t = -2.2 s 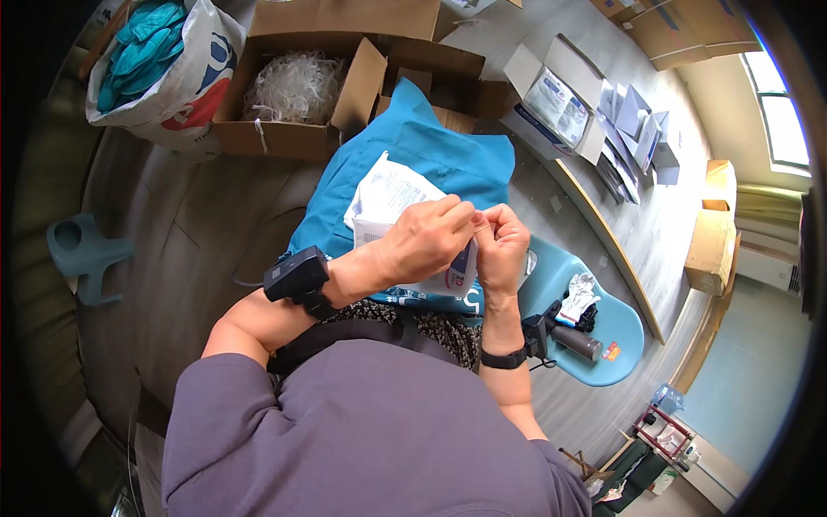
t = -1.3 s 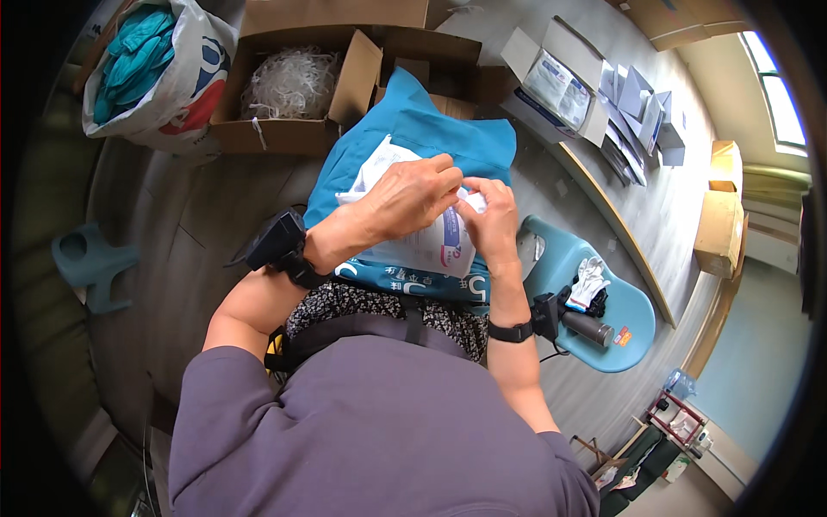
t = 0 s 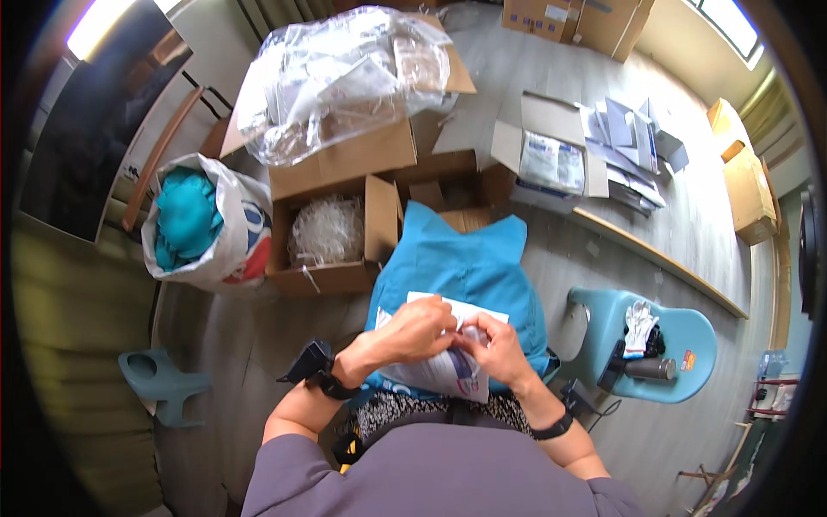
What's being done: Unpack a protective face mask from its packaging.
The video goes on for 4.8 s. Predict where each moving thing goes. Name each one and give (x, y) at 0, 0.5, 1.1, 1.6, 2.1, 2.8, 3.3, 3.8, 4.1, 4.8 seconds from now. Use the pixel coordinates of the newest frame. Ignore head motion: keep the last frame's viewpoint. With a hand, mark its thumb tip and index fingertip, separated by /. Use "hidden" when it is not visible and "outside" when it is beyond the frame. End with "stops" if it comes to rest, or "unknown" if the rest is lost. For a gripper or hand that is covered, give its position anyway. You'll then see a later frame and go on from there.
white plastic mask packaging: (446, 355) (445, 340) (452, 352) (454, 360) (453, 368) (451, 349) (439, 319) (455, 326) (506, 323) (492, 339)
left hand: (452, 338)/(445, 332) (475, 337)/(460, 337) (474, 313)/(466, 314) (476, 317)/(477, 299) (477, 320)/(463, 320) (428, 291)/(410, 307) (412, 272)/(418, 288) (390, 256)/(430, 259) (415, 261)/(467, 276) (463, 303)/(468, 284)
right hand: (458, 338)/(463, 331) (470, 306)/(472, 313) (479, 314)/(483, 306) (492, 304)/(497, 299) (484, 300)/(488, 305) (532, 264)/(539, 253) (435, 376)/(440, 329) (512, 336)/(507, 320) (542, 323)/(537, 312) (520, 331)/(527, 308)

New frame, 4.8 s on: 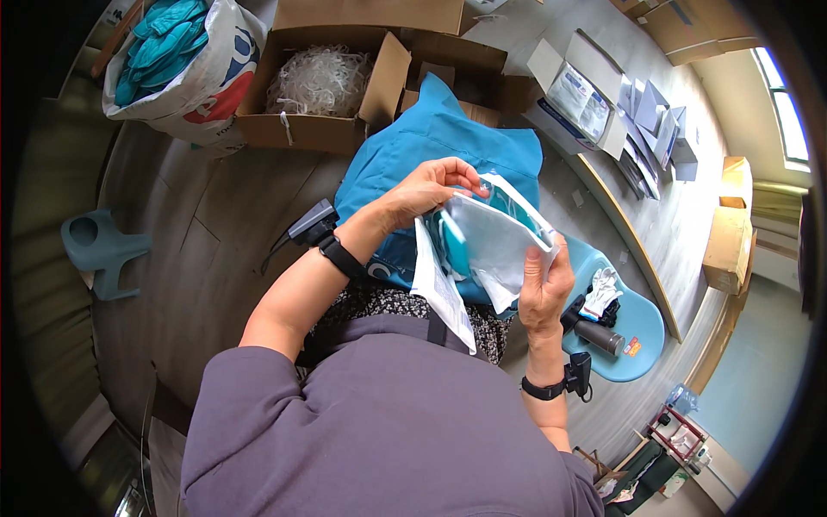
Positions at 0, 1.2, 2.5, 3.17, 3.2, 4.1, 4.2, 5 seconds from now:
white plastic mask packaging: (491, 246) (523, 239) (498, 263) (604, 288) (609, 286) outside outside hidden
teal folded face mask: hidden hidden (484, 183) (485, 195) (485, 195) (485, 195) (485, 195) (479, 204)
left hand: (468, 195)/(478, 176) (479, 185)/(486, 194) (446, 161)/(450, 205) (479, 176)/(475, 148) (484, 188)/(488, 151) outside outside (443, 212)/(449, 184)
right hand: (531, 247)/(540, 226) (571, 244)/(557, 229) (507, 291)/(528, 268) (632, 281)/(625, 258) (624, 274)/(615, 252) (519, 217)/(512, 209) (515, 224)/(508, 217) (476, 229)/(496, 206)

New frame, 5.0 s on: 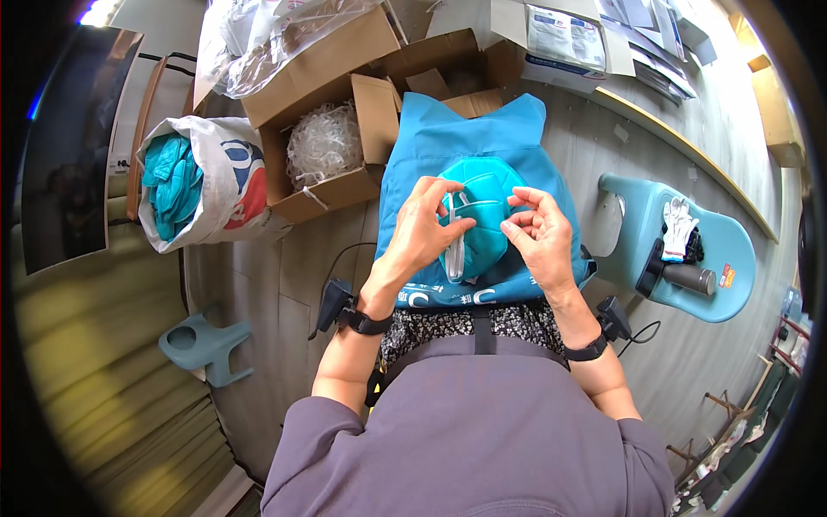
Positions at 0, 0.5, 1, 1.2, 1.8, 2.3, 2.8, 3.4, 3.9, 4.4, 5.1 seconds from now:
teal folded face mask: (481, 207) (481, 228) (489, 204) (552, 175) (526, 174) (539, 182) (411, 212) (399, 217) (384, 210) (371, 208) (405, 208)
teal folded face mask: hidden (447, 278) (447, 278) (447, 278) (447, 278) (447, 278) (447, 278) (425, 273) (365, 313) (459, 276) (461, 257)
left hand: (465, 221)/(459, 192) (434, 217)/(440, 205) (444, 205)/(451, 201) (425, 189)/(427, 173) (530, 224)/(512, 209) (313, 219)/(350, 270) (352, 171)/(383, 181) (346, 180)/(372, 186) (343, 181)/(369, 187) (460, 180)/(473, 189) (522, 236)/(533, 255)
right hand: (503, 224)/(514, 193) (498, 234)/(507, 230) (523, 212)/(524, 209) (590, 183)/(593, 182) (577, 163)/(577, 162) (588, 146)/(581, 156) (481, 222)/(490, 200) (477, 223)/(491, 210) (508, 233)/(512, 225) (573, 183)/(579, 176) (582, 147)/(579, 145)

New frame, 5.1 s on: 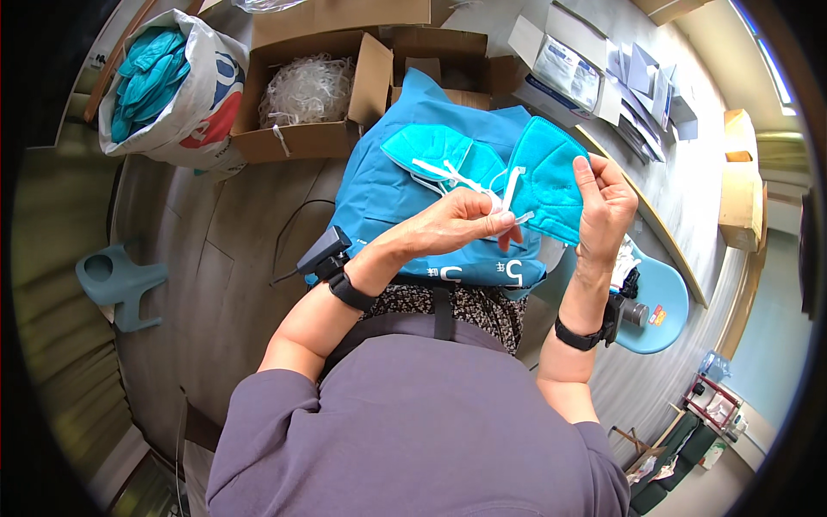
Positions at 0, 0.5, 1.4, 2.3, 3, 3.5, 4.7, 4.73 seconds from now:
teal folded face mask: (426, 151) (413, 157) (411, 170) (410, 202) (458, 178) (495, 311) (511, 290) (511, 290)
teal folded face mask: (548, 178) (577, 188) (511, 214) (482, 223) (494, 223) (510, 243) (495, 246) (494, 245)
left hand: (511, 218)/(512, 240) (434, 178)/(430, 222) (493, 183)/(486, 218) (471, 233)/(472, 255) (477, 210)/(467, 248) (444, 263)/(429, 291) (429, 182)/(450, 200) (425, 181)/(447, 200)
right hand: (581, 159)/(577, 157) (592, 176)/(590, 175) (515, 181)/(504, 191) (486, 187)/(480, 177) (524, 155)/(528, 164) (567, 155)/(564, 162) (495, 203)/(495, 207) (499, 205)/(498, 209)

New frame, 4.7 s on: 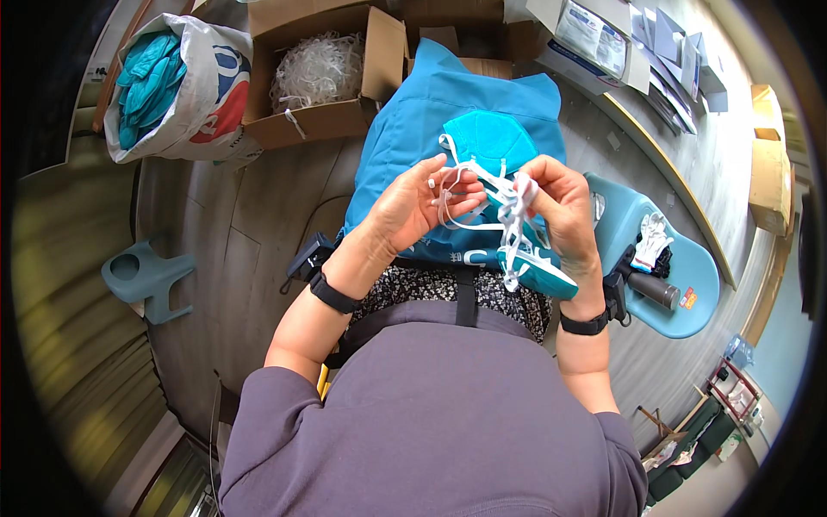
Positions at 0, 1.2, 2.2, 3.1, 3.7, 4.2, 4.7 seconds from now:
teal folded face mask: (539, 273) (527, 307) stops
teal folded face mask: (488, 141) (492, 147) (584, 120) (541, 151) (534, 165) (511, 183) (534, 183)
left hand: (445, 158)/(470, 177) (484, 120)/(472, 97) (555, 181)/(542, 164) (504, 135)/(508, 178) (537, 172)/(516, 211) (479, 186)/(473, 214) (451, 132)/(464, 142)
right hand: (524, 184)/(524, 188) (523, 220)/(510, 208) (623, 144)/(606, 138) (541, 171)/(558, 125) (580, 133)/(582, 144) (573, 151)/(569, 161) (583, 207)/(567, 215)

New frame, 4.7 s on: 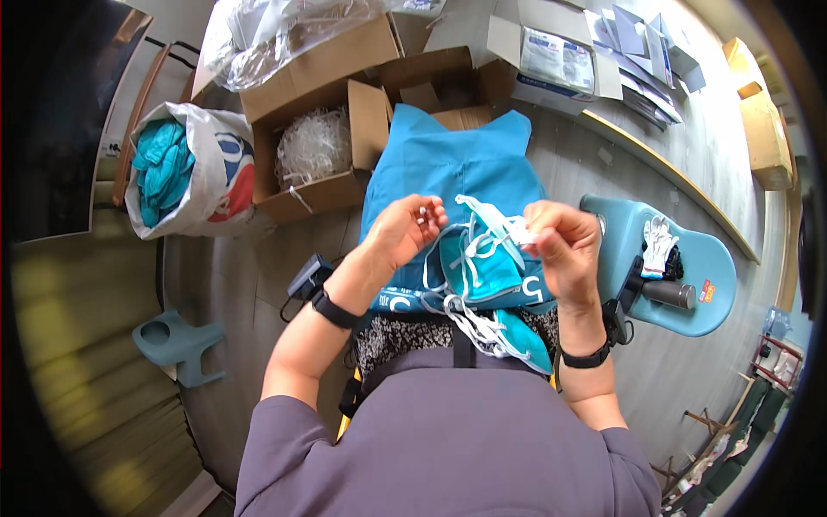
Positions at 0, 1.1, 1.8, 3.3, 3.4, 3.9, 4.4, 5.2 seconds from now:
teal folded face mask: (494, 226) (459, 164) (457, 199) (423, 217) (426, 204) (437, 199) (408, 226) (392, 233)
left hand: (428, 190)/(443, 197) (444, 200)/(445, 186) (460, 234)/(458, 208) (421, 253)/(424, 247) (418, 238)/(425, 235) (439, 247)/(427, 229) (390, 243)/(386, 261) (382, 255)/(382, 240)
right hand: (539, 238)/(531, 248) (455, 235)/(477, 219) (500, 205)/(505, 209) (501, 181)/(501, 166) (477, 209)/(469, 184) (453, 206)/(460, 231) (500, 176)/(499, 176) (505, 171)/(504, 165)

